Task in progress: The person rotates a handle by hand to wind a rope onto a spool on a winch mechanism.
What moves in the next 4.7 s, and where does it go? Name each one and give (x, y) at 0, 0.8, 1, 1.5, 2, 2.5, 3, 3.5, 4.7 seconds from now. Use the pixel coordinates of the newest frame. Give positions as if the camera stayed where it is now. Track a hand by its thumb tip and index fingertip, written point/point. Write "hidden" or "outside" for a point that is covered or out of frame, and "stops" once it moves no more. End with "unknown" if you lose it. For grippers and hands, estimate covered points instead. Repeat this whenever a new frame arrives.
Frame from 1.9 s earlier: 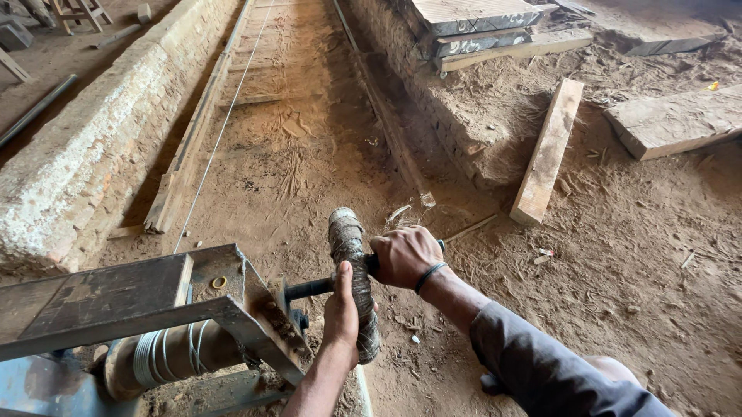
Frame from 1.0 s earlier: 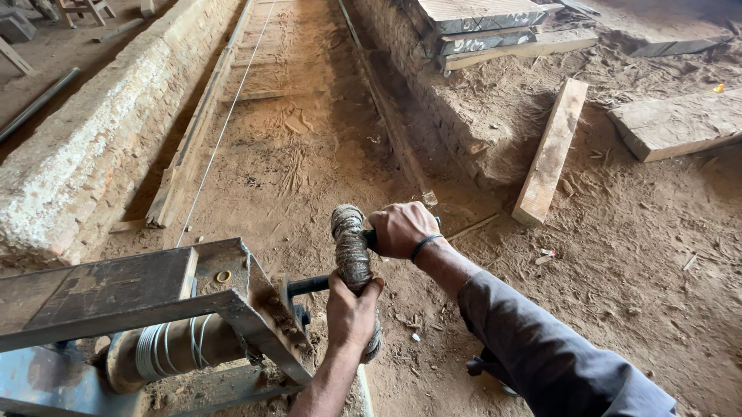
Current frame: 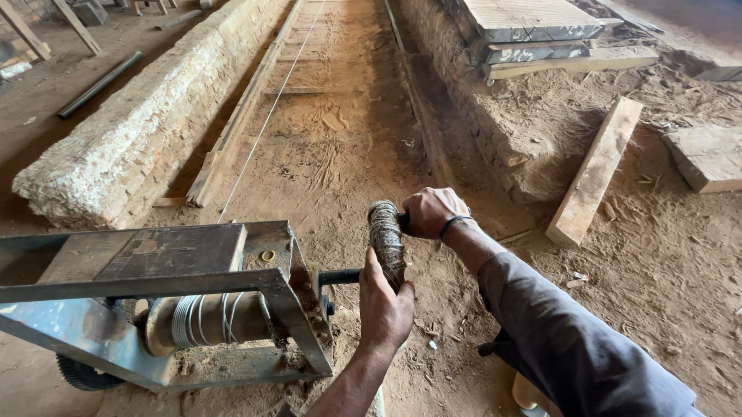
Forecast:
left hand: (405, 280)/(365, 245) (415, 302)/(375, 255) (418, 308)/(378, 256) (426, 298)/(387, 246) (422, 273)/(396, 229) (409, 264)/(393, 216) (407, 254)/(389, 209) (400, 246)/(388, 206) (395, 228)/(386, 222)
right hand: (398, 219)/(415, 220) (396, 212)/(414, 211) (395, 213)/(413, 212) (398, 214)/(410, 214) (397, 224)/(408, 216) (399, 228)/(409, 220) (397, 228)/(409, 225) (403, 238)/(404, 234) (400, 274)/(403, 259)

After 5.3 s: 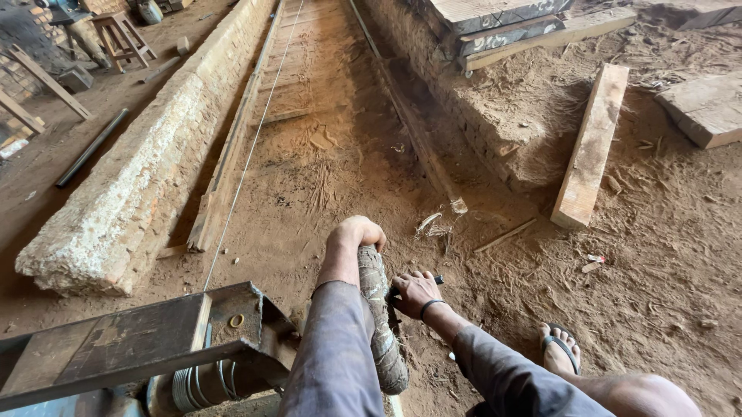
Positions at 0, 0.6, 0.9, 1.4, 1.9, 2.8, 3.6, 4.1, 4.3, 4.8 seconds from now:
left hand: (378, 242)/(367, 237) (395, 306)/(347, 263) (372, 300)/(345, 257) (369, 291)/(341, 239) (362, 277)/(342, 230) (375, 290)/(340, 260) (373, 302)/(341, 260) (370, 285)/(342, 245) (370, 273)/(351, 250) (367, 262)/(357, 254)
right hand: (390, 299)/(398, 289) (394, 298)/(392, 288) (387, 299)/(394, 291) (393, 315)/(393, 303) (397, 323)/(402, 318) (397, 337)/(407, 336) (403, 350)/(411, 350) (407, 353)/(414, 353) (410, 357)/(417, 356) (408, 373)/(421, 366)

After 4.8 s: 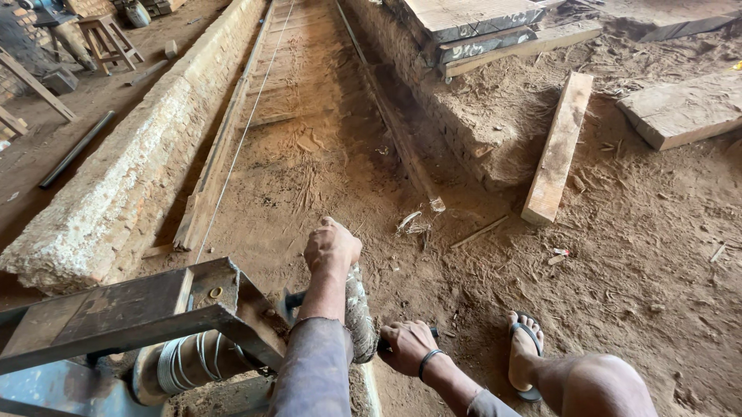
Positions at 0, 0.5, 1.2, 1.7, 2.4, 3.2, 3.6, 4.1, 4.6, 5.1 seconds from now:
rope-wrapped winch handwheel with crank handle: (354, 292) (353, 296) (352, 296) (352, 298) (355, 299) (345, 304) (319, 295) (336, 292) stops
left hand: (341, 246)/(332, 240) (341, 244)/(334, 241) (345, 243)/(343, 247) (350, 240)/(348, 248) (354, 240)/(349, 244) (290, 266)/(309, 266) (303, 227)/(326, 232) (323, 294)/(355, 302) (327, 287)/(363, 308) (332, 286)/(358, 317)
right hand: (379, 349)/(392, 344) (370, 383)/(380, 337) (330, 323)/(357, 254) (330, 294)/(349, 233) (326, 268)/(344, 213) (316, 272)/(336, 232) (287, 274)/(314, 244) (308, 243)/(332, 219) (313, 225)/(318, 224) (350, 268)/(363, 263)

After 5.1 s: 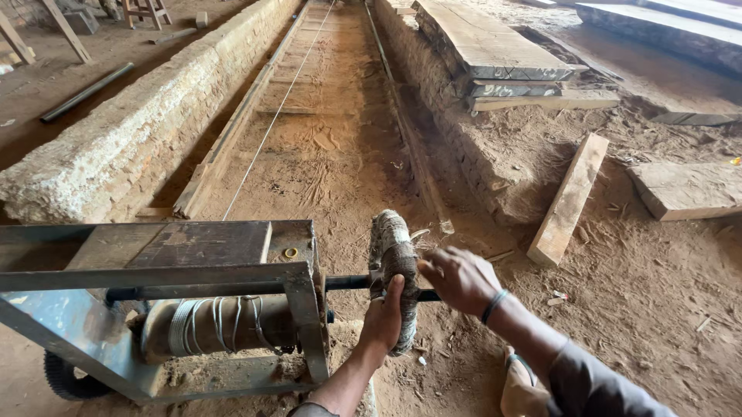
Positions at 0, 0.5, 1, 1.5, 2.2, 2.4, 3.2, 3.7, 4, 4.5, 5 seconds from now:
left hand: (394, 278)/(410, 315) (392, 271)/(405, 312) (392, 260)/(406, 285) (392, 248)/(412, 283) (410, 265)/(394, 275) (415, 284)/(384, 273) (411, 308)/(375, 267) (413, 303)/(382, 258) (420, 302)/(386, 258) (412, 304)/(388, 259) (425, 297)/(391, 260)
right hand: (421, 265)/(427, 263) (420, 269)/(431, 276) (421, 258)/(434, 265) (418, 244)/(431, 252) (416, 233)/(430, 243) (415, 232)/(429, 240) (414, 220)/(427, 228) (412, 215)/(425, 219) (409, 211)/(422, 217) stops

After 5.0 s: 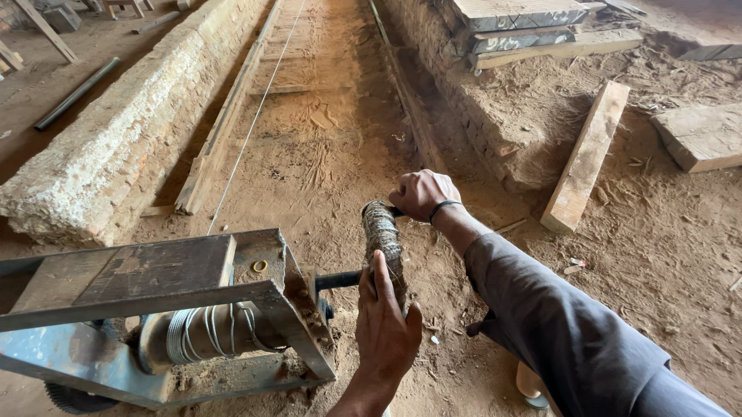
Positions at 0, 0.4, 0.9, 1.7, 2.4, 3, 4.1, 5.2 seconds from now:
rope-wrapped winch handwheel with crank handle: (385, 270) (387, 270) (387, 268) (384, 268) (386, 278) (389, 280) (386, 282) (381, 288)
left hand: (414, 294)/(375, 256) (419, 301)/(376, 257) (425, 292)/(377, 251) (413, 271)/(378, 219) (398, 255)/(375, 205) (390, 243)/(375, 203) (393, 220)/(381, 214) (405, 219)/(380, 198)
right hand: (394, 194)/(407, 200) (395, 194)/(408, 198) (394, 192)/(407, 195) (393, 194)/(405, 197) (392, 203)/(405, 211) (397, 225)/(397, 219) (398, 243)/(400, 241) (398, 260)/(403, 257)

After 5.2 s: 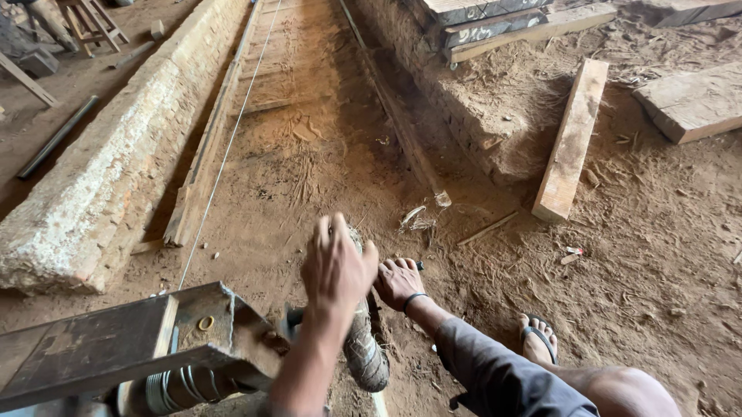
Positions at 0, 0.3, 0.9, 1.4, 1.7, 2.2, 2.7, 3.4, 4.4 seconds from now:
left hand: (362, 241)/(334, 222) (376, 301)/(325, 264) (352, 283)/(320, 241) (343, 264)/(328, 243) (347, 252)/(338, 252) (360, 297)/(326, 262) (365, 305)/(327, 265) (354, 281)/(322, 240) (347, 255)/(333, 242)
right hand: (373, 277)/(379, 272) (373, 279)/(378, 276) (378, 295)/(381, 290) (381, 316)/(389, 322) (382, 323)/(391, 329) (385, 333)/(394, 342) (386, 344)/(396, 355) (387, 350)/(395, 355) (384, 383)/(398, 370)

